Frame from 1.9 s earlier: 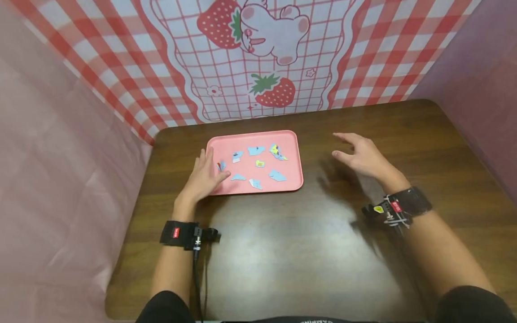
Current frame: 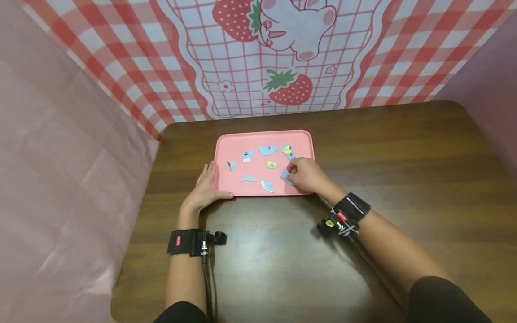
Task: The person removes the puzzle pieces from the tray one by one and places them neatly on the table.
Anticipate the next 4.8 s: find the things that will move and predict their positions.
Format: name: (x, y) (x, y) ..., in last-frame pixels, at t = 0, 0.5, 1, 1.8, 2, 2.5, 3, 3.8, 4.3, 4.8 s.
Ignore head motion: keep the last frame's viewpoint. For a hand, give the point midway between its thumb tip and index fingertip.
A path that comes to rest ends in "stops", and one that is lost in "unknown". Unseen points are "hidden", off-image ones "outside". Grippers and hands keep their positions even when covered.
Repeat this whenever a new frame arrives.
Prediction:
light blue puzzle piece: (286, 177) (308, 153) (322, 140) stops
large blue and yellow puzzle piece: (288, 152) (288, 152) (288, 152) (288, 152) (288, 152) (288, 152) (288, 152) (287, 146) (298, 144) (315, 137)
right hand: (292, 174) (315, 149) (328, 138) (330, 139) (330, 139) (329, 135) (293, 146) (294, 145) (303, 138) (320, 133)

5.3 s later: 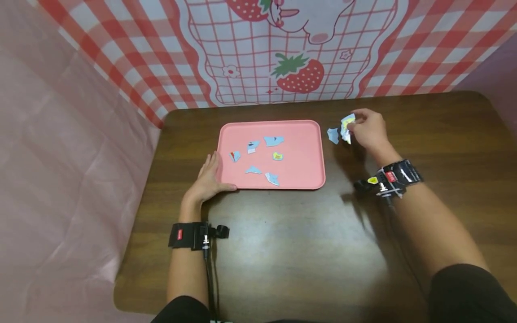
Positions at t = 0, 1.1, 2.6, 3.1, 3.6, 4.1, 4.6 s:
large blue and yellow puzzle piece: (347, 127) (357, 134) stops
blue and white puzzle piece: (272, 179) (272, 179) (272, 179) (272, 179) (270, 175) (280, 172) (307, 156)
right hand: (353, 120) (365, 127) (286, 166) (274, 175) (274, 175) (285, 167) (312, 153)

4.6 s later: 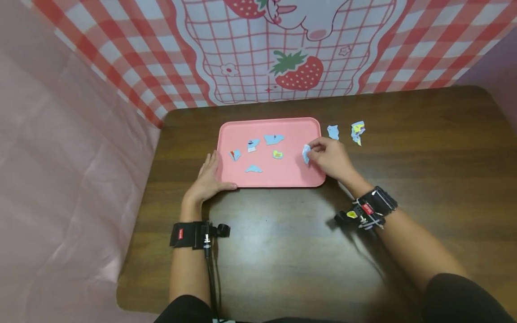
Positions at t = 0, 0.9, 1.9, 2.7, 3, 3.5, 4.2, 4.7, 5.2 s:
blue and white puzzle piece: (306, 154) (362, 135) (383, 131) stops
right hand: (312, 151) (369, 132) (388, 129) (388, 125) (366, 125) (306, 133) (274, 139) (279, 139) (284, 144)

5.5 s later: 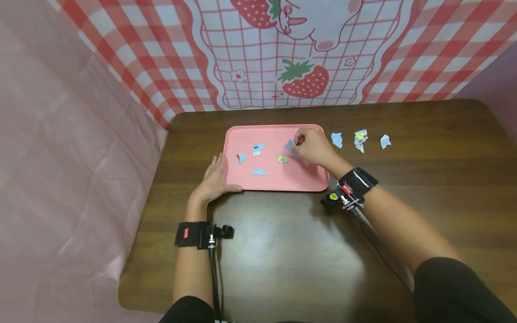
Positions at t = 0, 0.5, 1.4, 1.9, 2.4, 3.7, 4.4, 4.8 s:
wide blue puzzle piece with a dark mark: (290, 146) (322, 139) (383, 132) (405, 134) (406, 136) (408, 138) stops
right hand: (299, 147) (328, 136) (387, 128) (411, 130) (411, 130) (415, 134) (396, 123) (318, 143)

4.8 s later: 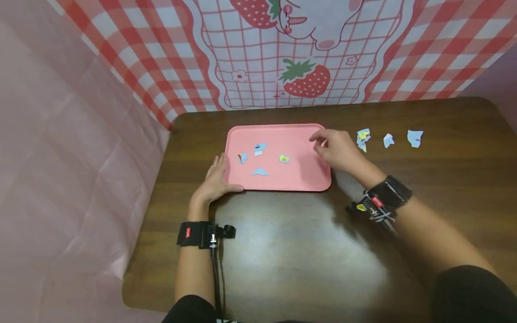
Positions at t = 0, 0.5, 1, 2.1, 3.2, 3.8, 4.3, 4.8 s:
thin triangular blue puzzle piece: (260, 172) (260, 172) (260, 172) (307, 158) (344, 161) stops
right hand: (319, 143) (268, 170) (268, 170) (313, 154) (351, 158) (341, 153) (310, 155) (292, 158)

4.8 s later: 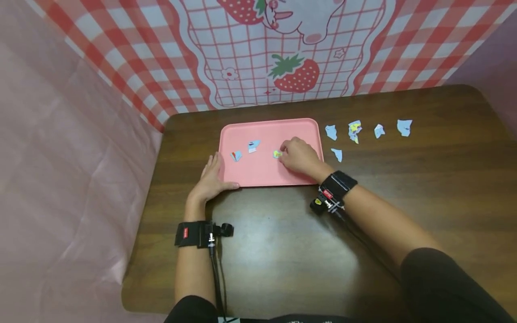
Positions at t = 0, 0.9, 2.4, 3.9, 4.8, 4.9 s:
small yellow puzzle piece: (276, 154) (275, 156) (360, 154) hidden (360, 156) (360, 156)
right hand: (286, 153) (282, 156) (365, 151) (330, 142) (262, 145) (260, 146)

